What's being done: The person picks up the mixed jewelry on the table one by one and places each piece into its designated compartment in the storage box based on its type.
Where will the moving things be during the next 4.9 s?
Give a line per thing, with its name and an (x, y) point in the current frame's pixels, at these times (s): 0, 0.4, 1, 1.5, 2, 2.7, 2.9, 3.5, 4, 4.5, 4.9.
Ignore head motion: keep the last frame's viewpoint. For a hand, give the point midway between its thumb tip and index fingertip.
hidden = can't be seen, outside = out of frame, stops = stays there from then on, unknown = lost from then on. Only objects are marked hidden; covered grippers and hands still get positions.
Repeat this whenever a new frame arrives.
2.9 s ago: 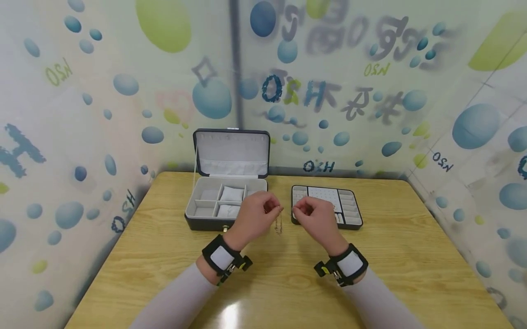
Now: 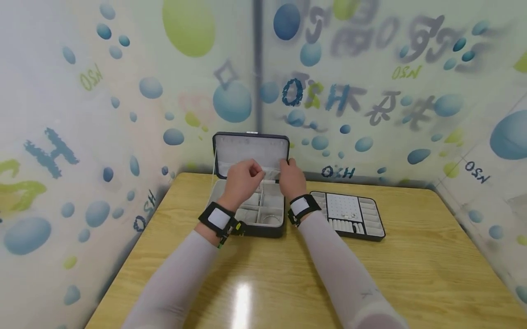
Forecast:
thin chain necklace: (263, 189) (264, 175) (268, 161) (273, 157) (278, 157) (277, 153) stops
left hand: (258, 172) (257, 155) (262, 142) (266, 140) (271, 141) (269, 149) (269, 161) (269, 191) (295, 201) (322, 211) (323, 208)
right hand: (279, 166) (281, 170) (281, 170) (281, 170) (280, 168) (279, 169) (279, 170) (281, 173) (311, 186) (342, 194) (363, 200)

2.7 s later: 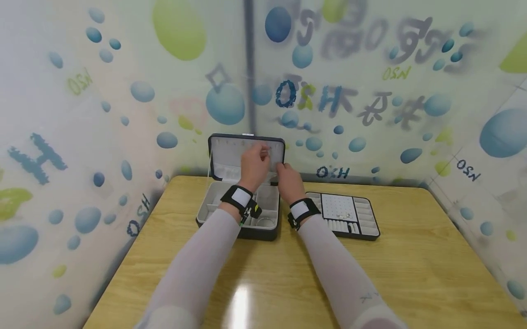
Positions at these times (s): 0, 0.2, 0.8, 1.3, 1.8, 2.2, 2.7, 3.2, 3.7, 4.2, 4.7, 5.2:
jewelry tray with compartments: (340, 216) (340, 216) (340, 216) (340, 216) (340, 216) (340, 216) (340, 216) (338, 215) (339, 214) (340, 212) (343, 208) (344, 203)
left hand: (263, 151) (263, 163) (263, 192) (289, 203) (317, 212) (317, 209) (309, 209) (303, 216) (302, 219) (302, 216) (304, 216) (303, 212)
right hand: (274, 171) (274, 171) (276, 175) (306, 187) (336, 195) (357, 200) (368, 214) (369, 222) (370, 220) (371, 219) (372, 216) (374, 212)

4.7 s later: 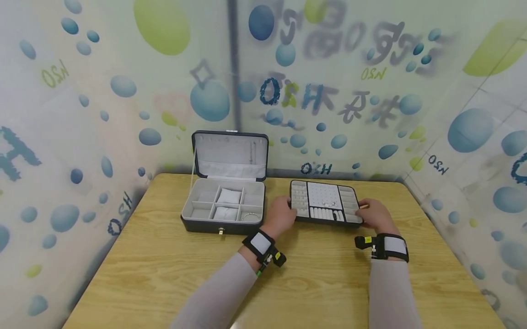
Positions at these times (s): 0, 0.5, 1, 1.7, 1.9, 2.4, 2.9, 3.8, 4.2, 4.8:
jewelry tray with compartments: (325, 202) (326, 197) (314, 193) (294, 192) (288, 191) (269, 190) (256, 187) (240, 189) (234, 190) (229, 194)
left hand: (288, 211) (288, 206) (274, 197) (253, 200) (247, 198) (227, 195) (213, 188) (196, 191) (191, 193) (186, 196)
right hand: (353, 210) (354, 206) (342, 200) (323, 195) (317, 194) (299, 194) (287, 191) (271, 191) (266, 192) (259, 197)

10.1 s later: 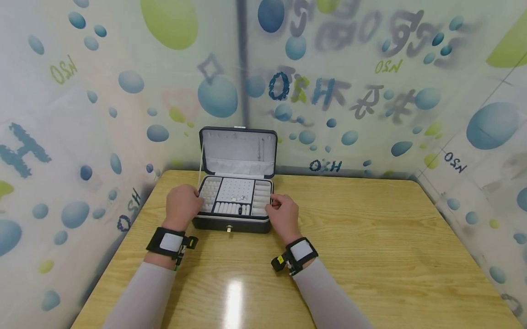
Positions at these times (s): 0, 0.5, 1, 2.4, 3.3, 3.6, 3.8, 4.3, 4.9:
navy jewelry box with hinged lid: (236, 177) (236, 177) (236, 177) (236, 177) (236, 177) (236, 177) (236, 178) (234, 181) (233, 188)
left hand: (191, 204) (192, 204) (193, 200) (196, 174) (204, 173) (200, 174) (199, 172) (193, 165) (191, 168)
right hand: (264, 200) (264, 200) (264, 199) (268, 180) (266, 179) (267, 178) (267, 177) (272, 174) (273, 175)

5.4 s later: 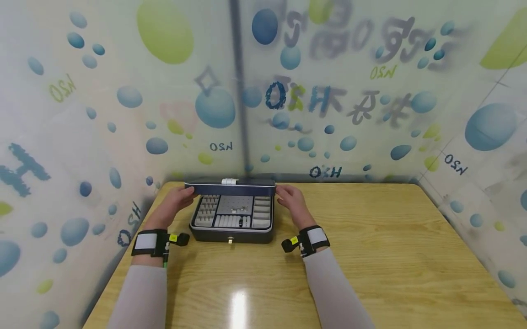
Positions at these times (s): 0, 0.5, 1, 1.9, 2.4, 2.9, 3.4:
left hand: (193, 189) (193, 196) (195, 205) (197, 215) stops
right hand: (272, 188) (270, 193) (270, 200) (269, 206) stops

